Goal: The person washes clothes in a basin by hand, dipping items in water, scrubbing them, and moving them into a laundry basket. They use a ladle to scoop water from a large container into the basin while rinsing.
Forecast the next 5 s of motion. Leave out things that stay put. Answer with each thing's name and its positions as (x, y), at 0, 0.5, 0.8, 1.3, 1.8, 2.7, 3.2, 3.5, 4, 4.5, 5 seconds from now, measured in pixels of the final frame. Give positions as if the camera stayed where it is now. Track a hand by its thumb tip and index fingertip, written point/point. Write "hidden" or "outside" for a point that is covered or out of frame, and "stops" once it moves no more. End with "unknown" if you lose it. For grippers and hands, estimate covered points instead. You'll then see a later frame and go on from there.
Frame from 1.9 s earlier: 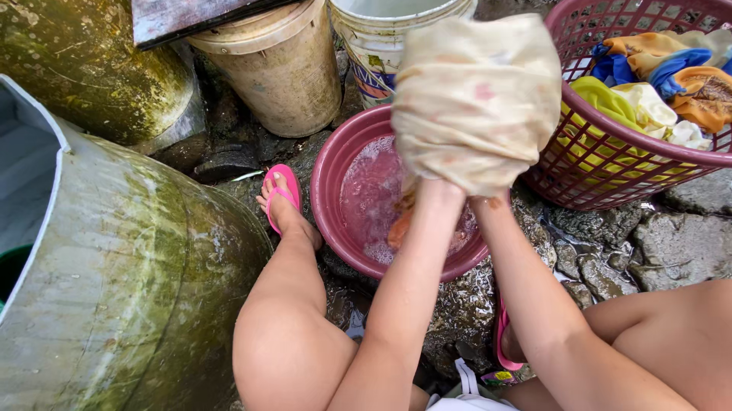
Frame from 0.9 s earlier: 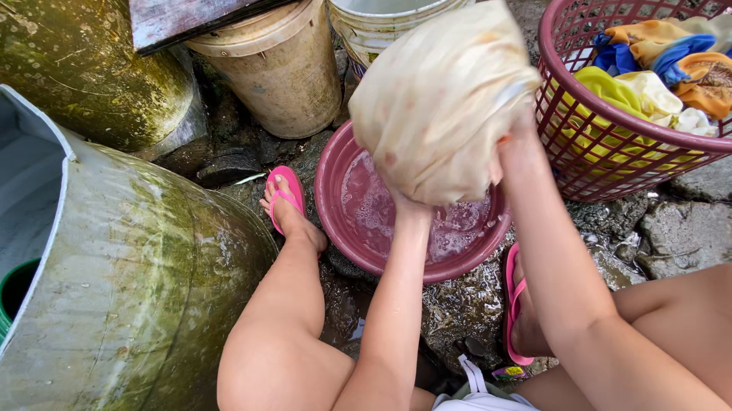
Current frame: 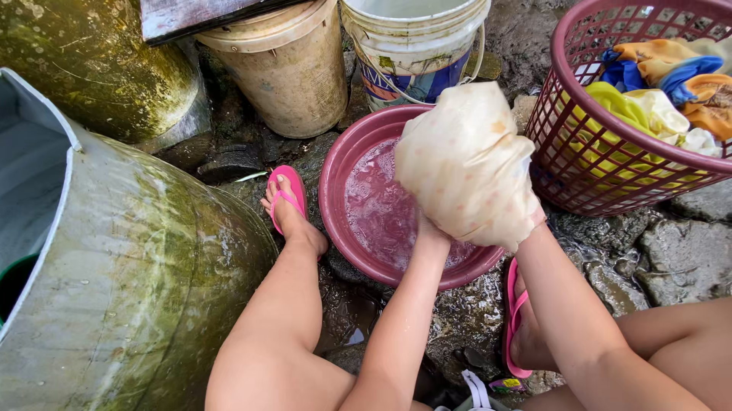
cream and peach clothes bundle: (467, 166) (501, 159) (658, 69) (675, 76) (655, 96) stops
maroon plastic basin: (412, 198) (412, 198) (412, 198) (412, 198) (423, 198) (450, 127) (444, 140) (421, 189) stops
left hand: (422, 176)/(441, 164) (438, 159)/(459, 147) (526, 68)/(537, 60) (559, 145)/(571, 116) (356, 174)/(338, 147) (429, 171)/(423, 184) (368, 190)/(362, 193) (334, 179)/(320, 173) (384, 196)/(407, 145) (77, 107)/(87, 87) (112, 252)/(128, 225)
right hand: (486, 173)/(485, 165) (498, 194)/(493, 189) (626, 101)/(622, 90) (635, 106)/(646, 97) (498, 204)/(518, 194) (412, 127)/(416, 104) (506, 78)/(533, 65) (498, 166)/(522, 152) (393, 173)/(397, 134) (153, 103)/(134, 89) (111, 207)/(101, 208)

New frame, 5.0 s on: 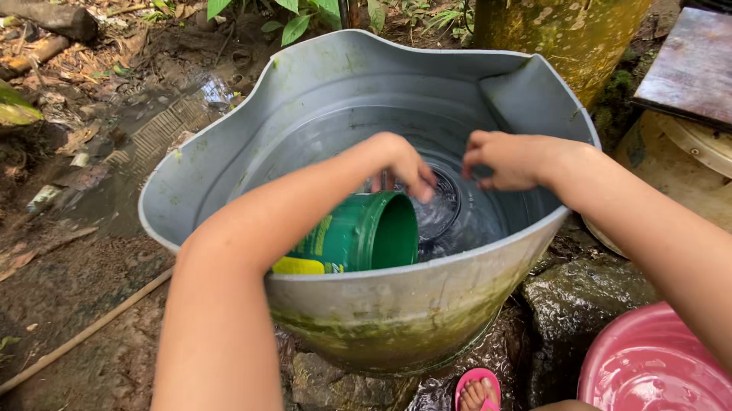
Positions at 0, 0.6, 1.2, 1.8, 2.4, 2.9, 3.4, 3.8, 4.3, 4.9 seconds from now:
dark gray plastic ladle: (429, 203) (402, 201) (420, 176) (463, 91) (726, 81) (724, 288) (702, 327) outside (674, 116) (432, 127)
left hand: (418, 200)/(428, 183) (362, 210)/(356, 197) (377, 172)/(378, 187) (404, 98)/(405, 115) (653, 73)/(621, 85) (652, 279)/(634, 281) (650, 317)/(633, 290) (634, 312)/(664, 300) (631, 86)/(607, 74) (409, 165)/(399, 169)
right hand: (477, 189)/(464, 179) (481, 194)/(474, 185) (473, 181)/(509, 189) (528, 97)/(532, 111) outside outside (627, 359)/(618, 356) (607, 355)/(601, 350) (729, 204)/(705, 193) (549, 148)/(537, 106)

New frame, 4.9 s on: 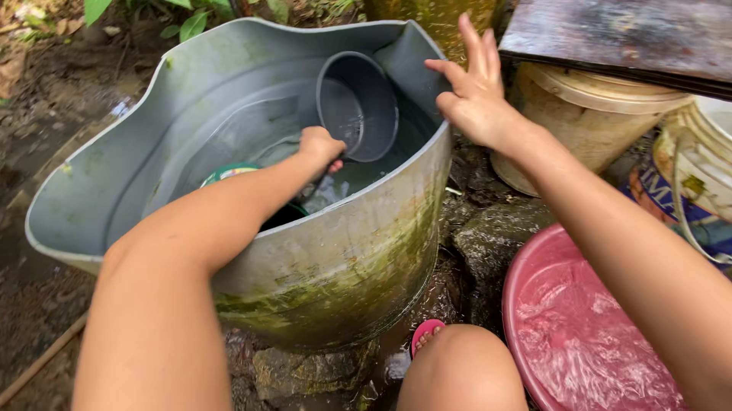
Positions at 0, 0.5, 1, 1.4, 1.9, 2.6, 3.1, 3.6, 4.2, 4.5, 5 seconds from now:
dark gray plastic ladle: (357, 107) (356, 146) (366, 188) (388, 166) (425, 64) (638, 120) (652, 228) outside (614, 62) (378, 94) (328, 180)
left hand: (344, 148)/(334, 153) (352, 194)/(329, 190) (369, 226)/(353, 227) (373, 200)/(375, 215) (396, 110)/(396, 130) (588, 150)/(582, 179) (626, 211)/(593, 223) (629, 210)/(629, 187) (534, 109)/(527, 110) (374, 139)/(362, 152) (323, 233)/(304, 223)
right hand: (442, 105)/(426, 69) (437, 144)/(405, 138) (455, 166)/(412, 146) (441, 137)/(442, 91) (500, 61)/(478, 38) outside/(712, 96) (688, 296)/(694, 282) (669, 276)/(655, 275) (608, 128)/(594, 131) (453, 73)/(449, 48) (375, 104)/(326, 85)

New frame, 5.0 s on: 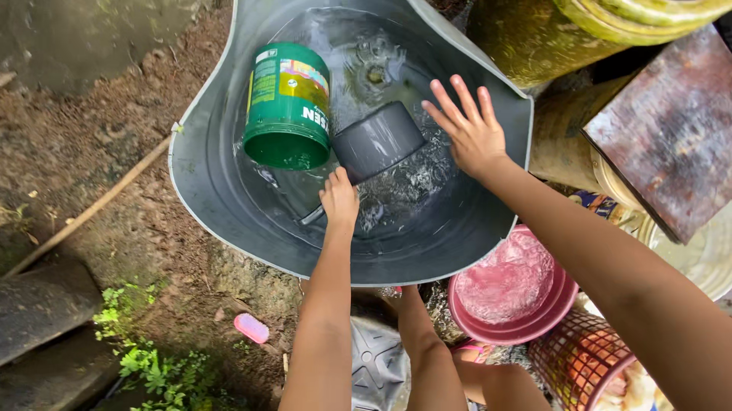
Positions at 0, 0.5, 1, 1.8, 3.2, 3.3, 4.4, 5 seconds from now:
dark gray plastic ladle: (377, 143) (370, 153) (389, 183) (517, 193) (585, 338) (596, 346) (413, 150) (406, 187)
left hand: (354, 189)/(343, 177) (350, 196)/(345, 189) (369, 202)/(362, 215) (456, 224)/(443, 239) (539, 363)/(525, 351) (540, 375)/(535, 361) (378, 186)/(371, 173) (379, 196)/(368, 208)
right hand: (455, 142)/(425, 104) (457, 149)/(427, 119) (460, 178)/(444, 139) (643, 208)/(575, 199) (535, 329)/(522, 323) (541, 326)/(525, 319) (433, 225)/(440, 191) (423, 222)/(448, 200)

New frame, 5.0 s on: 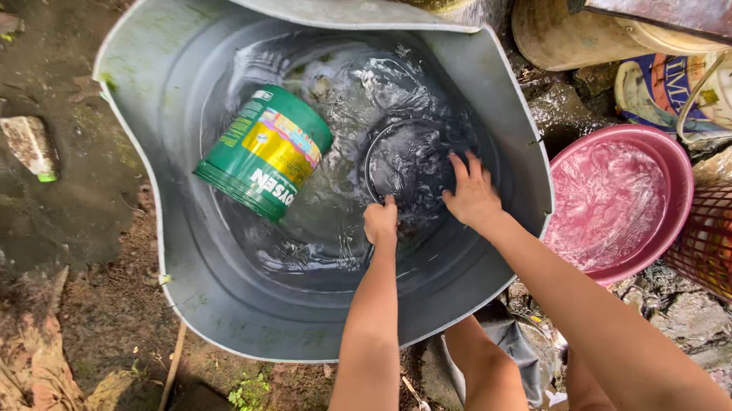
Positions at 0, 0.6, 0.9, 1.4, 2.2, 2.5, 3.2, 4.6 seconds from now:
dark gray plastic ladle: (409, 167) (444, 203) (606, 215) outside outside outside (374, 177) hidden
left hand: (389, 194)/(387, 212) (382, 250)/(384, 277) (449, 257)/(450, 289) (620, 240)/(614, 263) outside/(727, 263) outside (381, 204)/(360, 210) outside
right hand: (447, 195)/(459, 155) (548, 152)/(515, 144) (625, 162)/(592, 149) (655, 200)/(630, 179) (651, 220)/(630, 217) (668, 213)/(650, 203) (650, 195)/(630, 183) outside

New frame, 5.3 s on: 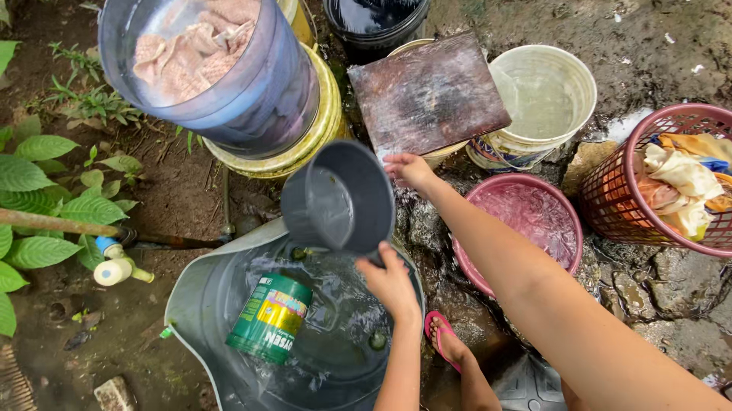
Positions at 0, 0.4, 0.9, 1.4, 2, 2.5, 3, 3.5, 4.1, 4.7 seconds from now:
cream and peach clothes bundle: (677, 190) (677, 190) (677, 190) (677, 190) (677, 190) (629, 209) (632, 231) (549, 270) (500, 261) (503, 255)
dark gray plastic ladle: (339, 200) (314, 299) (360, 274) (360, 274) hidden hidden hidden hidden hidden hidden
left hand: (384, 247)/(380, 252) (358, 292)/(358, 298) (365, 248)/(354, 254) (560, 196)/(553, 178) (614, 211)/(616, 197) (615, 213)/(625, 190) (577, 193)/(566, 176) (516, 222)/(508, 208) (494, 243)/(488, 216) (499, 239)/(489, 211)
right hand: (395, 168)/(388, 163) (438, 219)/(428, 211) (481, 223)/(474, 213) (578, 222)/(588, 199) (614, 198)/(646, 187) (620, 193)/(633, 184) (573, 206)/(585, 199) (513, 243)/(543, 214) (491, 249)/(497, 219) (501, 234)/(503, 219)

